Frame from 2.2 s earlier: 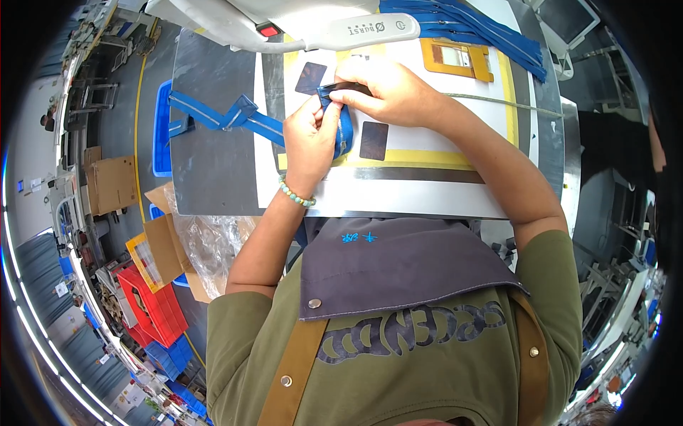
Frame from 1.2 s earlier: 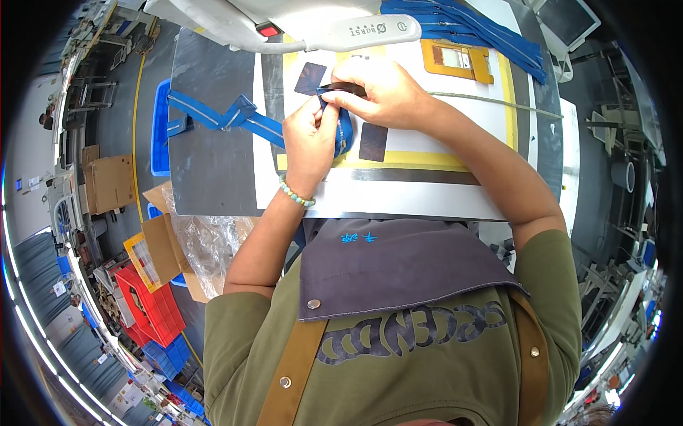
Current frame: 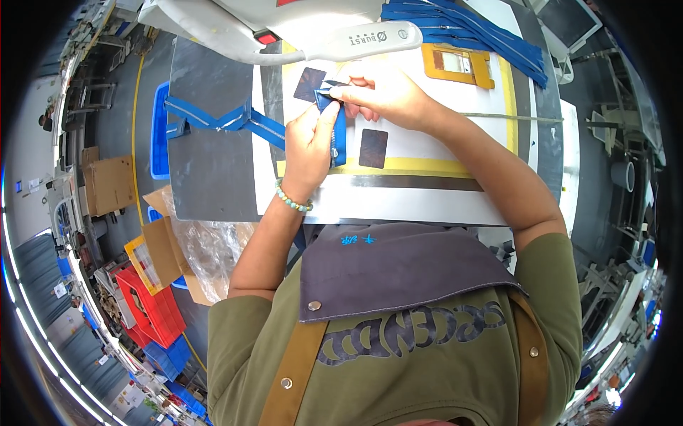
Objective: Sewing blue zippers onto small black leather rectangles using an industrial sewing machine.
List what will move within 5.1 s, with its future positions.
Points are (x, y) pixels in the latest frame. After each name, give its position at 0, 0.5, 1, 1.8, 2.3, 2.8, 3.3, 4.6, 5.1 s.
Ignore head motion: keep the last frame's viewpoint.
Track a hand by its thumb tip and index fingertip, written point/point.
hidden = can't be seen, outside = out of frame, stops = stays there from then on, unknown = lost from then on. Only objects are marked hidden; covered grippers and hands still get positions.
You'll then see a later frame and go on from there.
blue zipper with leather end tab: (337, 144) (331, 144) (328, 145) (323, 95) (327, 144) (330, 146) (329, 147) (333, 141) (351, 148)
black thread snips: (339, 84) (348, 91) (344, 97) (338, 149) (337, 87) (334, 92) (336, 92) (335, 87) (351, 100)
left hand: (334, 106)/(331, 129) (330, 103)/(336, 124) (327, 106)/(338, 122) (328, 105)/(331, 113) (320, 102)/(331, 97) (322, 108)/(329, 108) (323, 107)/(328, 114) (324, 102)/(327, 110) (342, 111)/(343, 115)
right hand: (331, 95)/(343, 106) (335, 101)/(341, 93) (329, 110)/(339, 96) (313, 177)/(317, 163) (330, 103)/(329, 90) (331, 103)/(332, 90) (331, 103)/(332, 92) (328, 101)/(328, 90) (333, 104)/(353, 104)

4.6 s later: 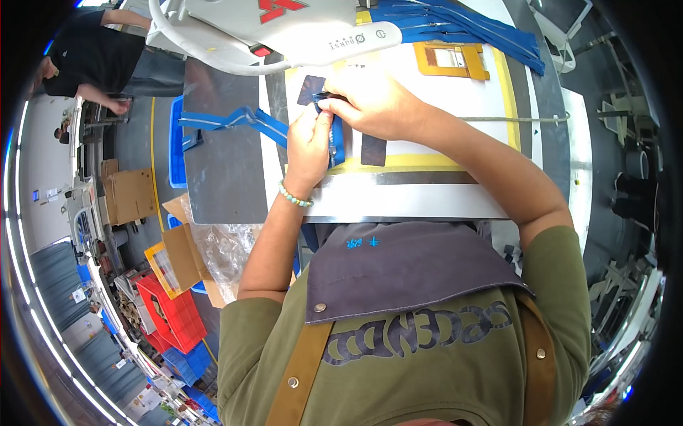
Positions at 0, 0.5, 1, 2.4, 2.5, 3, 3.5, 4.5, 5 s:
blue zipper with leather end tab: (336, 148) (353, 154) (330, 178) (305, 198) (303, 200) (305, 198) (323, 195) (309, 185) (221, 116)
black thread snips: (333, 97) (350, 107) (354, 91) (291, 127) (287, 127) (284, 99) (321, 82) (315, 111) (507, 102)
left hand: (325, 112)/(329, 119) (343, 119)/(345, 122) (313, 132)/(318, 145) (226, 140)/(228, 127) (227, 143)/(228, 130) (269, 132)/(242, 107) (308, 112)/(330, 120) (287, 112)/(295, 113) (181, 150)/(176, 149)
right hand: (327, 110)/(327, 100) (332, 113)/(351, 111) (339, 107)/(330, 94) (279, 138)/(295, 129) (278, 136)/(295, 128) (271, 100)/(291, 111) (315, 80)/(306, 92) (308, 123)/(305, 106) (492, 118)/(488, 94)

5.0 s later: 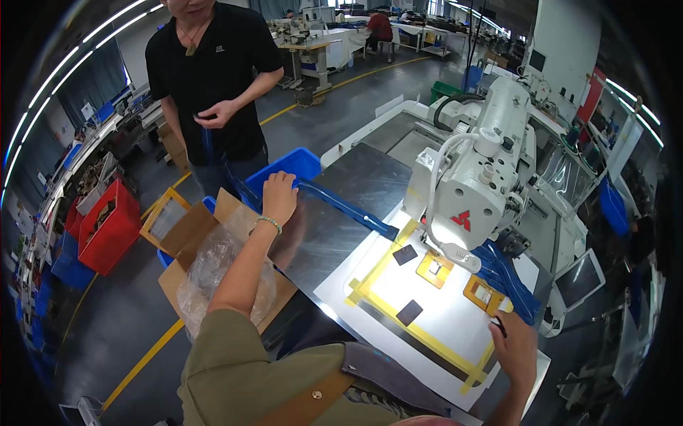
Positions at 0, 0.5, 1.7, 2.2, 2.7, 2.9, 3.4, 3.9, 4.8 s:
left hand: (299, 189)/(297, 184) (412, 270)/(414, 264) (406, 247)/(409, 238) (405, 241)/(404, 237) (408, 245)/(407, 240) (409, 246)/(409, 239) (409, 245)/(409, 238) (406, 242)/(408, 235) (390, 281)/(401, 267)
right hand: (487, 330)/(493, 318) (492, 321)/(494, 320) (518, 313)/(516, 322) (521, 313)/(521, 317) (521, 314)/(521, 318) (521, 314)/(521, 318) (525, 315)/(523, 319) (530, 314)/(529, 317) (408, 323)/(412, 302)

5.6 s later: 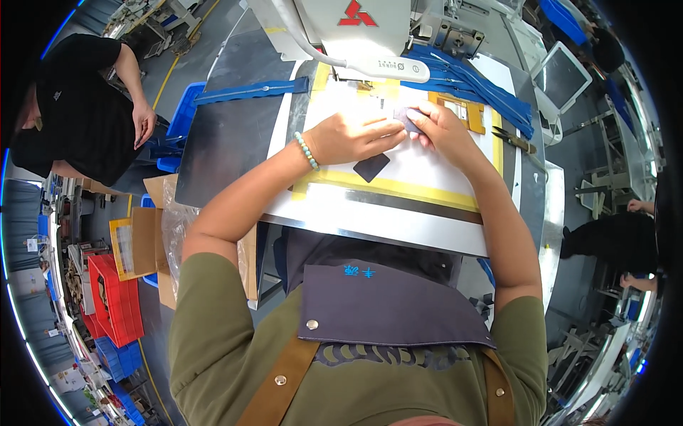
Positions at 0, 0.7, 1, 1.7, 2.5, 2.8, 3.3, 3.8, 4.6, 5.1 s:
black leather rectangle: (409, 118) (399, 115) (369, 92) (374, 99) (376, 101) (379, 101) (370, 98) (371, 99) (372, 100) (379, 101)
left hand: (386, 142)/(406, 134) (375, 128)/(391, 121) (345, 107)/(363, 97) (357, 115)/(370, 107) (357, 116)/(367, 109) (356, 115)/(369, 109) (350, 105)/(344, 106) (369, 102)/(371, 101) (364, 120)/(359, 115) (366, 124)/(371, 107)
right hand: (408, 118)/(398, 115) (407, 119)/(401, 115) (407, 123)/(400, 104) (403, 121)/(397, 112) (401, 118)/(396, 112) (389, 125)/(385, 111) (383, 131)/(380, 108) (379, 134)/(378, 110) (390, 123)/(385, 109) (395, 116)/(392, 108)

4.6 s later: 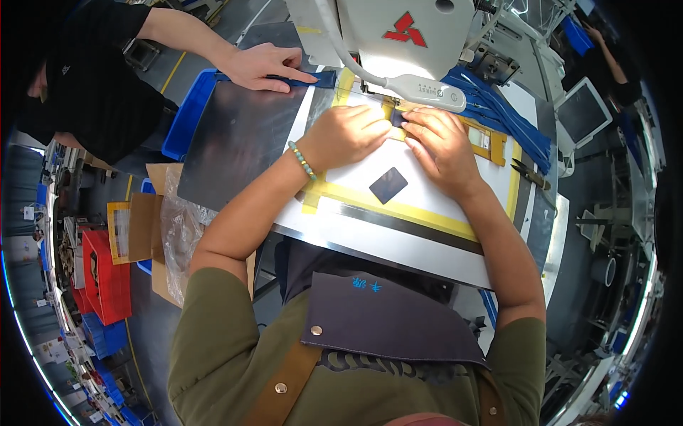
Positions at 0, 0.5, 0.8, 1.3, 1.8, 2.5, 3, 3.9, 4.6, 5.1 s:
blue zipper: hidden hidden hidden hidden hidden hidden (508, 110) (476, 140) (468, 155) (474, 154)
left hand: (385, 137)/(381, 132) (385, 141)/(394, 124) (382, 137)/(388, 122) (379, 131)/(384, 115) (384, 132)/(385, 118) (372, 130)/(377, 117) (395, 143)/(397, 132) (426, 147)/(427, 126) (422, 158)/(425, 153) (434, 147)/(429, 148)
right hand: (411, 143)/(408, 128) (417, 136)/(415, 127) (417, 138)/(414, 127) (408, 148)/(402, 126) (407, 147)/(405, 127) (496, 102)/(497, 90) (503, 101)/(503, 92) (494, 149)/(483, 134) (488, 162)/(472, 133) (479, 129)/(475, 109)

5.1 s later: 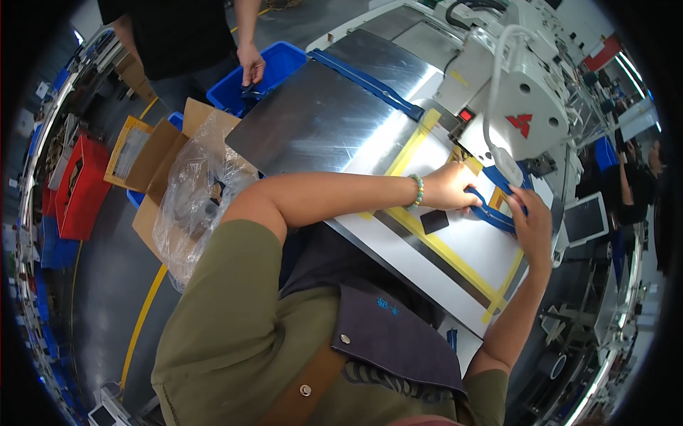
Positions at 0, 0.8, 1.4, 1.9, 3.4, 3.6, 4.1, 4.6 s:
blue zipper: (504, 222) (502, 223) (503, 227) (505, 223) (499, 215) (500, 210) (500, 208) (492, 205)
left hand: (478, 204)/(472, 204) (416, 144)/(425, 136) (450, 179)/(455, 173) (445, 159)/(449, 157) (454, 187)/(464, 186) (457, 178)/(447, 180) (445, 190)/(459, 176) (446, 188)/(455, 174)
right hand: (514, 204)/(517, 188) (465, 200)/(463, 192) (469, 201)/(467, 196) (478, 182)/(477, 173) (471, 211)/(477, 190) (483, 196)/(482, 190) (482, 186)/(481, 186) (522, 214)/(525, 213)

